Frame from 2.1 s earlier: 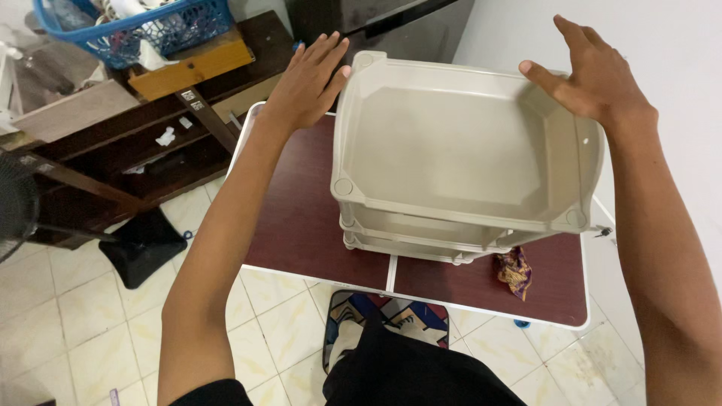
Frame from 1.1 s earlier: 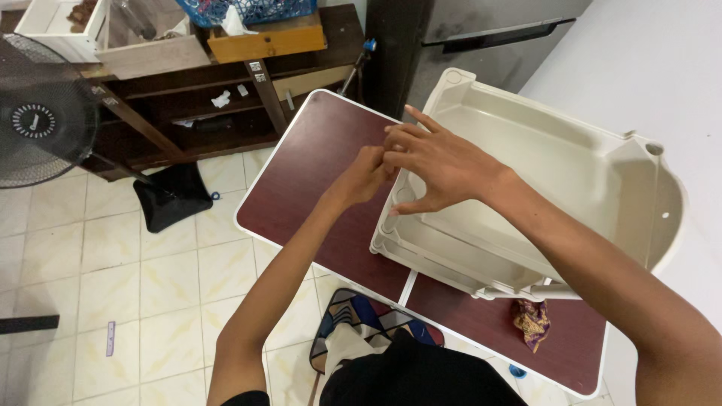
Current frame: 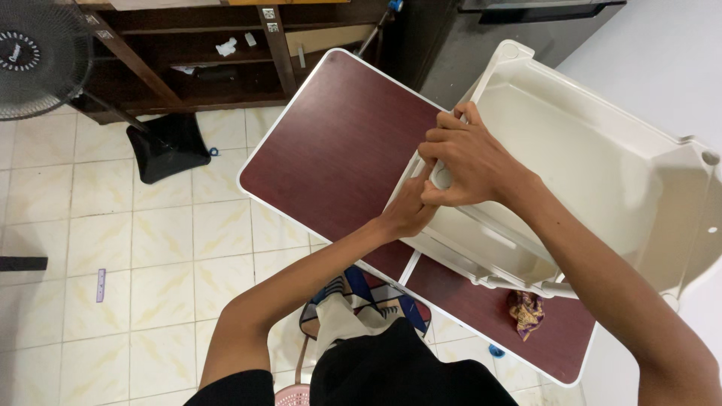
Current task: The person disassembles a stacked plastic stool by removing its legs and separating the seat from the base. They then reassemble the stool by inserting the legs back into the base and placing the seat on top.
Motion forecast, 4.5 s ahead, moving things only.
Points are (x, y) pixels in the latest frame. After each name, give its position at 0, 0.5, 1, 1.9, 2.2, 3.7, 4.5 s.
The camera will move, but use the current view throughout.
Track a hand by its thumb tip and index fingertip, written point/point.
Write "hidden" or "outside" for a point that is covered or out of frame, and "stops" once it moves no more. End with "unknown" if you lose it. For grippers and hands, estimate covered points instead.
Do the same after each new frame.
beige plastic tray: (573, 175) (576, 177) (575, 182) (585, 197) (585, 197) (555, 194) (556, 198)
left hand: (440, 188)/(436, 148) (449, 184)/(450, 173) (452, 186)/(447, 179) (515, 58)/(511, 35) (540, 53)/(545, 8) (497, 46)/(502, 69) (521, 69)/(520, 50)
right hand: (428, 190)/(445, 172) (431, 192)/(447, 173) (432, 190)/(446, 173) (678, 167)/outside outside (702, 185)/(696, 173) (716, 178)/(701, 165)

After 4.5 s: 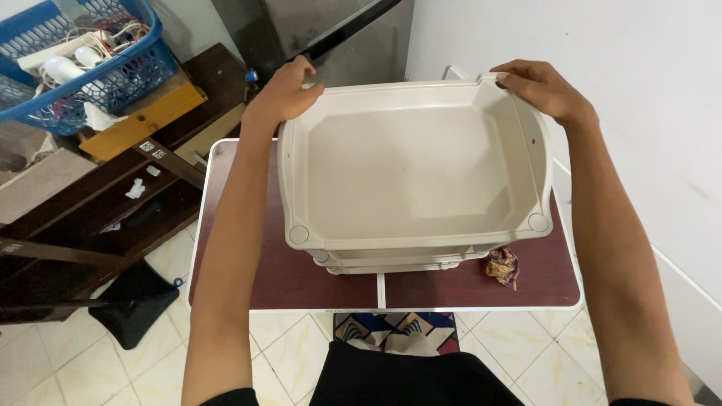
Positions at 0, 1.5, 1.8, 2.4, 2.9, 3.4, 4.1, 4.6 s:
left hand: (319, 87)/(312, 72) (416, 94)/(417, 65) (424, 93)/(412, 72) (407, 86)/(427, 65) (418, 82)/(428, 59) (420, 84)/(424, 65) (416, 87)/(423, 67) (413, 87)/(419, 68)
right hand: (501, 77)/(493, 72) (521, 235)/(517, 238) (459, 220)/(453, 226) (454, 211)/(463, 210) (451, 211)/(455, 211) (466, 220)/(458, 218) (528, 217)/(527, 194) (537, 244)/(542, 245)

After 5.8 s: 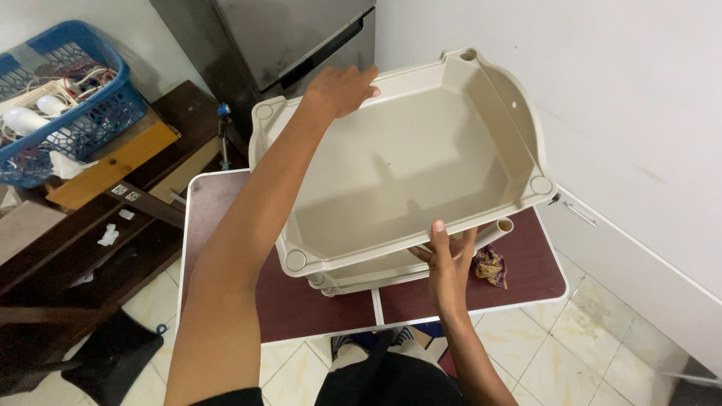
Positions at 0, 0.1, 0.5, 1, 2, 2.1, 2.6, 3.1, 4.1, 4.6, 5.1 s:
beige plastic tray: (397, 161) (396, 164) (406, 160) (386, 120) (327, 121) (301, 127) (183, 176) (159, 221) (221, 254) (230, 257) (229, 263)
left hand: (378, 90)/(363, 80) (378, 94)/(362, 83) (375, 90)/(358, 83) (320, 76)/(304, 71) (244, 104)/(222, 83) (219, 117)/(197, 97) (92, 185)/(61, 169) (89, 237)/(64, 227) (179, 264)/(166, 256) (188, 265)/(177, 256) (192, 270)/(179, 258)
right hand: (437, 223)/(462, 202) (437, 225)/(461, 204) (462, 208)/(473, 188) (472, 125)/(485, 105) (404, 86)/(419, 48) (378, 89)/(392, 50) (259, 114)/(259, 74) (223, 180)/(222, 138) (264, 238)/(270, 216) (269, 246)/(276, 223) (270, 251)/(279, 227)

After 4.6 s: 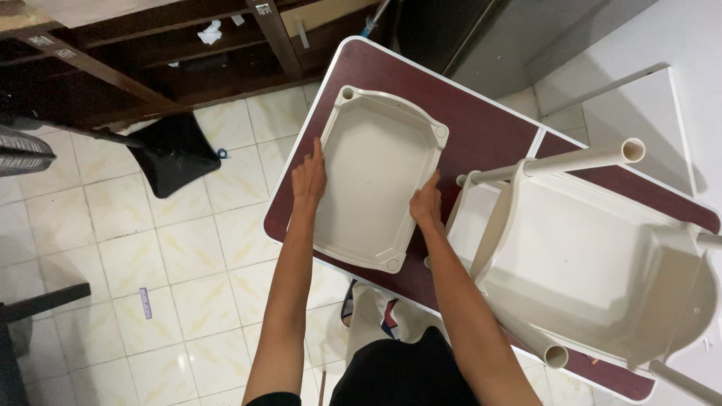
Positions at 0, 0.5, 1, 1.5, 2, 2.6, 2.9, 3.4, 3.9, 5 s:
beige plastic tray: (373, 178) (365, 181) (357, 185) stops
beige plastic tube leg: (688, 385) (688, 385) (688, 385) (688, 385) (688, 385) (688, 385) (688, 385) (696, 354) (671, 344) (646, 342)
left hand: (322, 156)/(315, 137) (320, 161)/(314, 139) (333, 146)/(312, 127) (488, 49)/(470, 7) (719, 112)/outside outside outside (706, 399)/(708, 375) (684, 374)/outside (674, 387)/(710, 378)
right hand: (419, 190)/(440, 169) (412, 193)/(435, 172) (409, 181)/(440, 153) (518, 164)/(617, 111) outside outside outside outside outside (698, 366)/(681, 365)

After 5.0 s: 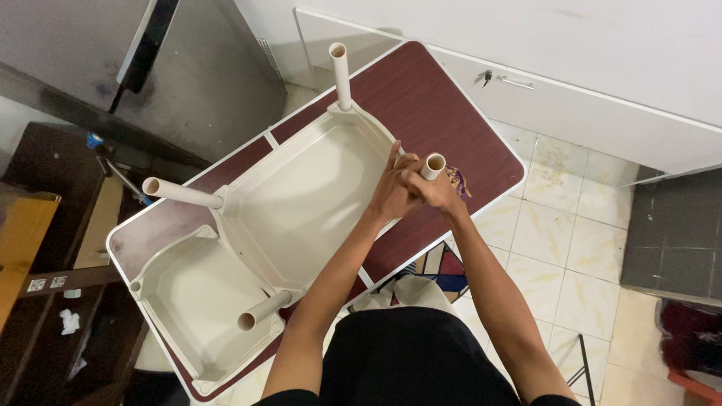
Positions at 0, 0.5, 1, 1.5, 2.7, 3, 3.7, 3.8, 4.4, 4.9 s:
beige plastic tube leg: (430, 171) (436, 168) (432, 175) (420, 134) (40, 284) (38, 323) (164, 293) (184, 290) (215, 286) (222, 284)
left hand: (429, 194)/(429, 169) (434, 191)/(433, 165) (432, 191)/(432, 170) (413, 177)/(406, 146) (57, 320)/(54, 288) (82, 357)/(57, 343) (186, 313)/(178, 307) (203, 307)/(189, 303) (224, 302)/(209, 295) (230, 304)/(215, 294)
right hand: (408, 175)/(407, 184) (413, 169)/(413, 179) (405, 170)/(402, 177) (403, 129)/(403, 116) outside/(3, 273) (44, 344)/(44, 322) (160, 315)/(160, 295) (183, 308)/(183, 289) (218, 301)/(218, 287) (222, 300)/(228, 281)

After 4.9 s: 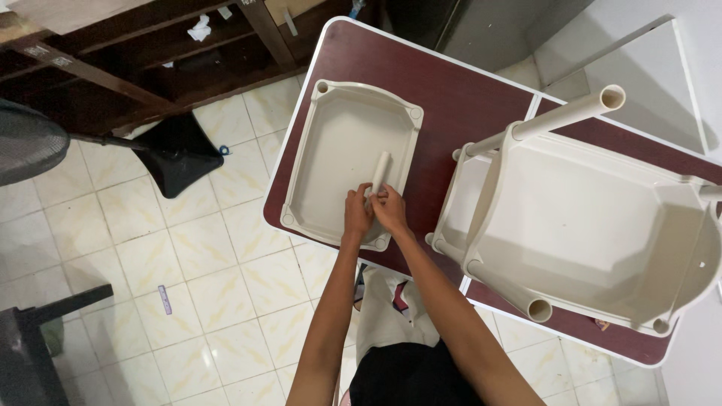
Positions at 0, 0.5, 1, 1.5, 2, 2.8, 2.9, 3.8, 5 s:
beige plastic tube leg: (378, 178) (387, 177) hidden hidden hidden (440, 224) (440, 224) (440, 224) hidden
beige plastic tube leg: (509, 290) (509, 290) (509, 290) (509, 290) (509, 290) (492, 258) (494, 261) (518, 251) (446, 185)
left hand: (371, 202)/(370, 182) (382, 197)/(372, 176) (437, 149)/(445, 140) (541, 159)/(558, 139) (580, 237)/(581, 227) (537, 207)/(526, 203) (536, 206)/(517, 206) (535, 215)/(503, 211) (451, 180)/(459, 168)
right hand: (372, 193)/(384, 182) (375, 185)/(388, 170) (405, 146)/(442, 97) (618, 226)/(683, 160) (521, 317)/(517, 289) (467, 256)/(473, 267) (468, 257)/(476, 271) (493, 243)/(488, 259) (443, 210)/(445, 187)

